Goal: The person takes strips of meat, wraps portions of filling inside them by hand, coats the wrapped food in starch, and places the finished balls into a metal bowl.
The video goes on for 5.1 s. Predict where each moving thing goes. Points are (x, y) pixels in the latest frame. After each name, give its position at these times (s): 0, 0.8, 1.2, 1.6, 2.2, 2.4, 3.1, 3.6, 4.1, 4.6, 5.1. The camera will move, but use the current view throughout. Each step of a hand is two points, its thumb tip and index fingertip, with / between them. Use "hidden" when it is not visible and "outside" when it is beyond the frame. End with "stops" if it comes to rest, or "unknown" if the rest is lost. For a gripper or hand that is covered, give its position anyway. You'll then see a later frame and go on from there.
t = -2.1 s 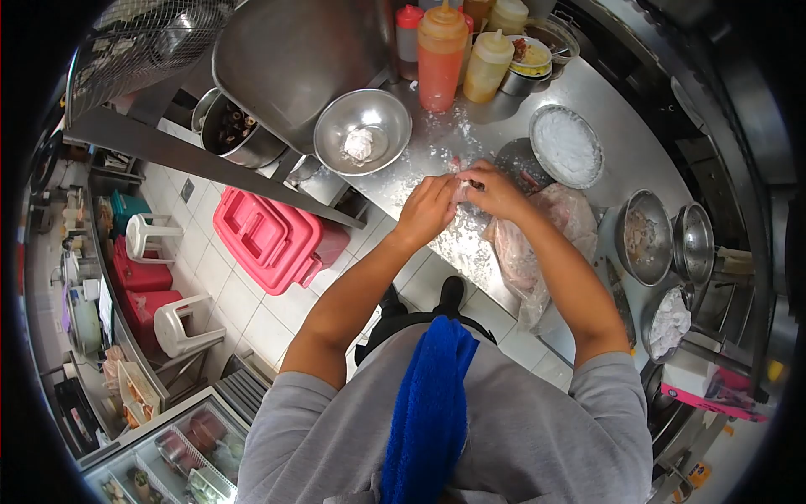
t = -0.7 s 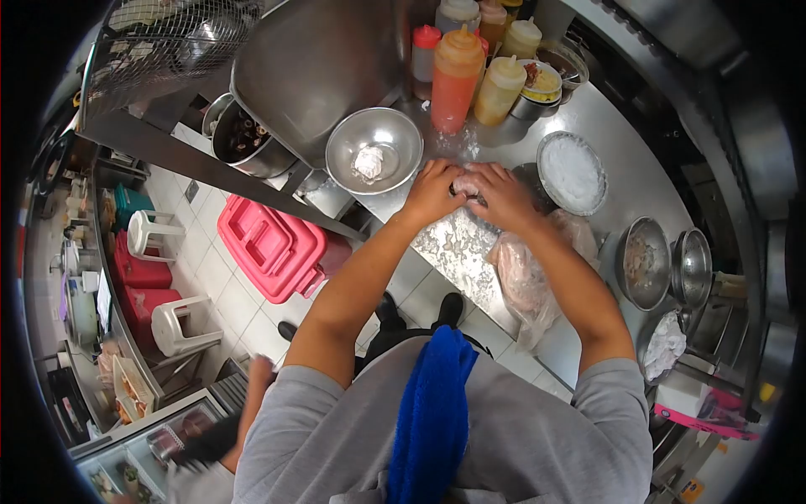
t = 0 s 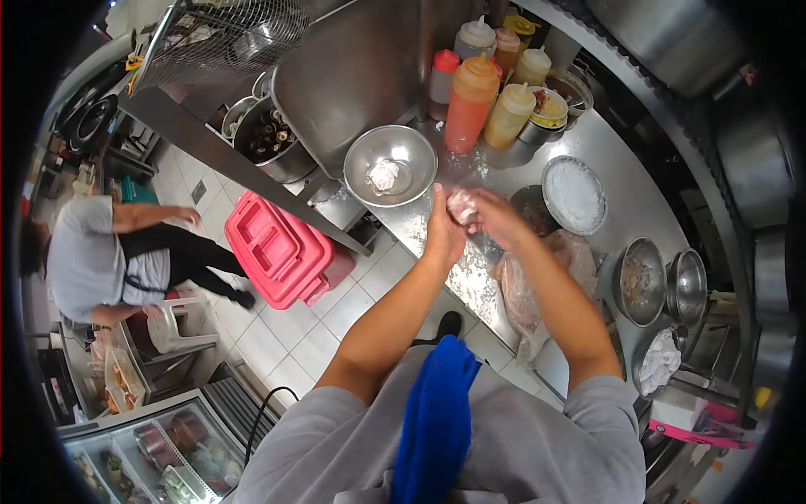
meat-wrapped ball: (462, 207) (460, 228) (459, 230) (474, 228) (533, 205) (574, 182) (576, 182) hidden hidden hidden hidden
left hand: (434, 186)/(461, 186) (429, 200)/(463, 207) (423, 203)/(470, 210) (432, 199)/(483, 209) (520, 165)/(537, 184) (573, 199)/(576, 175) (467, 233)/(472, 214) (464, 243)/(461, 220) (468, 246)/(462, 226) stops
right hand: (471, 196)/(457, 196) (470, 248)/(471, 215) (462, 260)/(464, 226) (486, 245)/(488, 215) (589, 210)/(590, 198) (590, 203)/(594, 190) (576, 184)/(573, 172) (567, 203)/(568, 185) (569, 194)/(565, 177) (567, 204)/(565, 182) (567, 208)/(565, 184)

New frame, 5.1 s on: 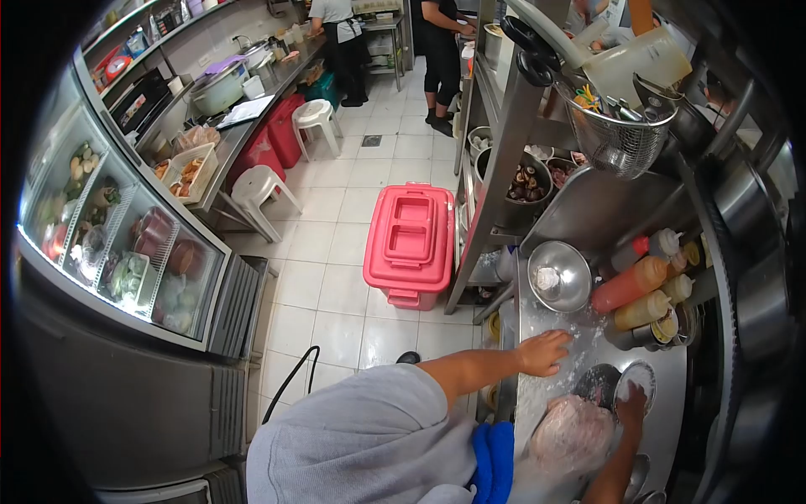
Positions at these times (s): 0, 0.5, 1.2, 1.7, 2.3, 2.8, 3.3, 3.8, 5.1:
right hand: (621, 400)/(633, 384) (614, 401)/(629, 385) (622, 394)/(634, 385) (618, 399)/(630, 387) (627, 393)/(639, 385) (623, 402)/(639, 389) (627, 398)/(642, 389) (625, 396)/(641, 386) (636, 383)/(641, 383)

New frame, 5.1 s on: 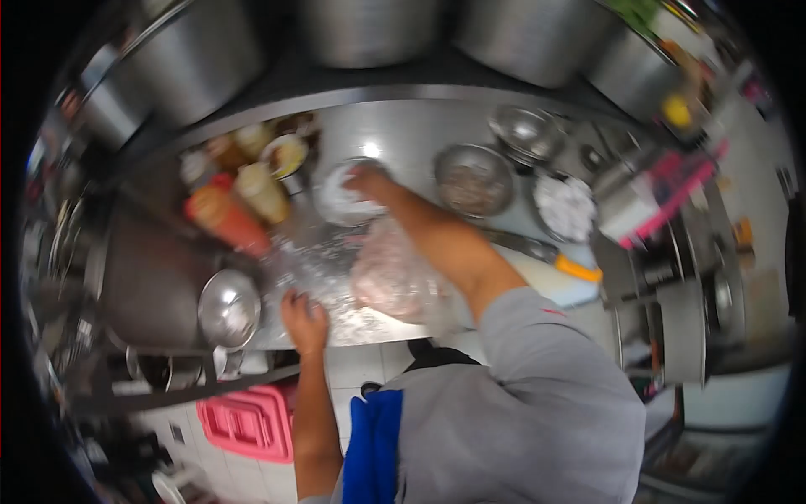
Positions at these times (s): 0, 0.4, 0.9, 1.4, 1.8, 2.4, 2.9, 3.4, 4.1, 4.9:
meat-wrapped ball: (351, 184) (443, 153) (319, 228) (231, 294) (247, 310) stops
long raw meat strip: hidden hidden hidden hidden hidden hidden hidden (440, 252) (348, 231) (317, 269)
left hand: (314, 305)/(305, 296) (316, 304)/(307, 292) (315, 305)/(302, 295) (314, 304)/(299, 294) (315, 304)/(306, 296) (425, 306)/(408, 296) (420, 297)/(400, 288) (413, 301)/(400, 288) (338, 244)/(346, 241) (289, 290)/(299, 289)
right hand: (342, 190)/(347, 177) (448, 147)/(435, 134) (352, 207)/(337, 196) (234, 305)/(225, 292) (343, 211)/(332, 197) (439, 279)/(435, 270) (440, 265)/(442, 259) (459, 228)/(457, 214) (347, 224)/(346, 220) (344, 228)/(339, 234)

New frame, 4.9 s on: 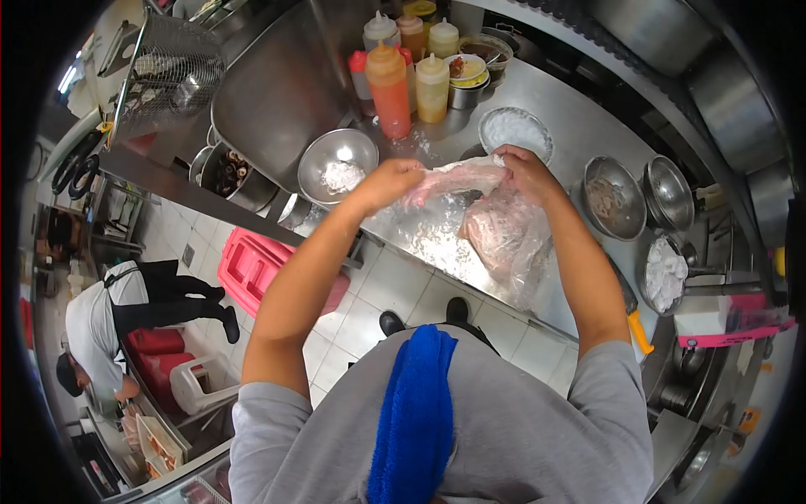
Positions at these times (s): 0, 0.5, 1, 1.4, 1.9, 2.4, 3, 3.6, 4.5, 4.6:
long raw meat strip: (457, 179) (451, 217) (430, 216) (428, 213) (429, 209) (429, 208) (431, 223) (427, 225) stops
left hand: (422, 180)/(429, 185) (447, 248)/(453, 245) (436, 251)/(438, 256) (443, 264)/(443, 272) (411, 172)/(402, 167) (405, 173)/(400, 165) (426, 182)/(437, 171) (418, 189)/(420, 182) (402, 188)/(408, 177) (402, 188)/(408, 177)
right hand: (501, 161)/(492, 163) (441, 176)/(438, 176) (396, 170)/(390, 170) (397, 163)/(391, 163) (427, 248)/(432, 237) (431, 251)/(435, 239) (438, 190)/(440, 167) (426, 203)/(432, 196) (432, 226)/(431, 214) (433, 227)/(432, 215)

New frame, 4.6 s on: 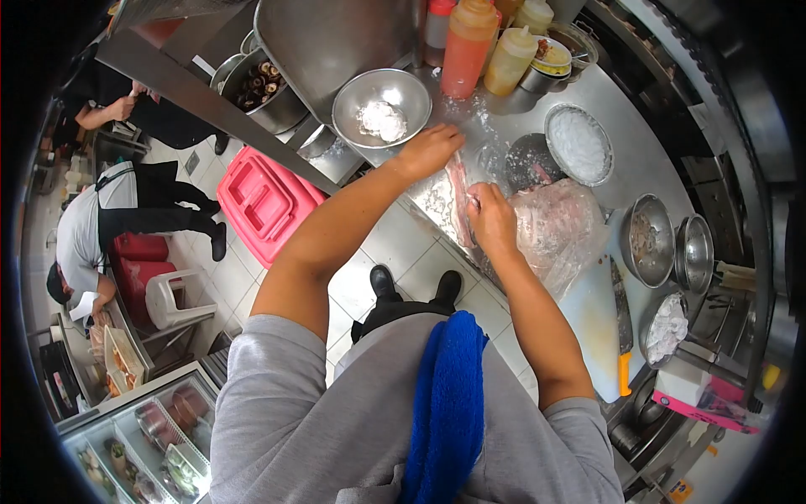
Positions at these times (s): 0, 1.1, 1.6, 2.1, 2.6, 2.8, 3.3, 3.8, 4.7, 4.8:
left hand: (449, 152)/(458, 143) (453, 173)/(455, 163) (460, 205)/(462, 198) (450, 195)/(455, 186) (450, 164)/(457, 156) (446, 156)/(449, 147) (394, 224)/(396, 217) (442, 239)/(444, 229) (443, 252)/(446, 242) (437, 240)/(438, 232)
right hand: (471, 205)/(475, 194) (465, 233)/(460, 218) (489, 207)/(494, 203) (467, 220)/(472, 211) (461, 249)/(456, 235) (512, 207)/(512, 197) (566, 150)/(562, 135) (476, 207)/(469, 198) (461, 194)/(455, 188) (463, 203)/(455, 194)

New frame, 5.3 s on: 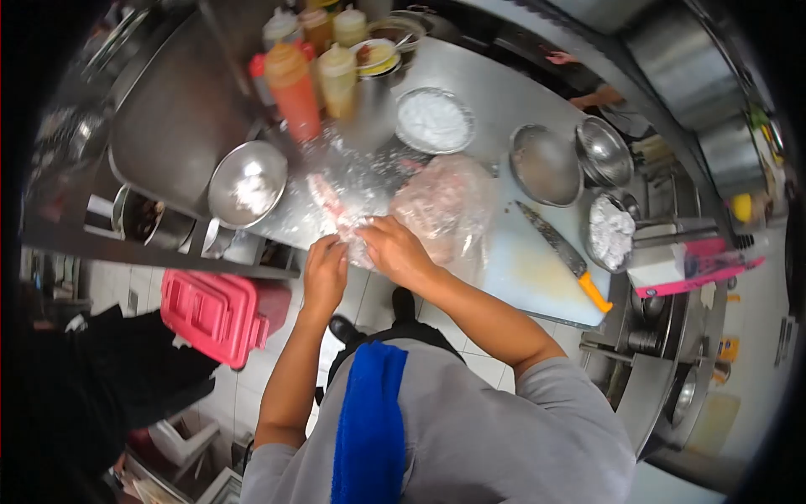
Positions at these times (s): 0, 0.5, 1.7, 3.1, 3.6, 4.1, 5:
long raw meat strip: (340, 217) (340, 217) (340, 217) (337, 213) (331, 206) (328, 199) (342, 228)
small portion of filling: hidden (547, 172) (428, 134) (354, 236) hidden hidden hidden
left hand: (344, 257)/(344, 247) (330, 263)/(329, 253) (307, 292)/(305, 285) (341, 240)/(343, 224) (338, 236)/(340, 224) (338, 235)/(340, 215) (348, 260)/(345, 242)
right hand: (372, 245)/(360, 231) (551, 173)/(546, 167) (434, 140)/(425, 132) (377, 265)/(373, 257) (345, 214)/(348, 208) (329, 198)/(329, 192) (366, 251)/(355, 238)

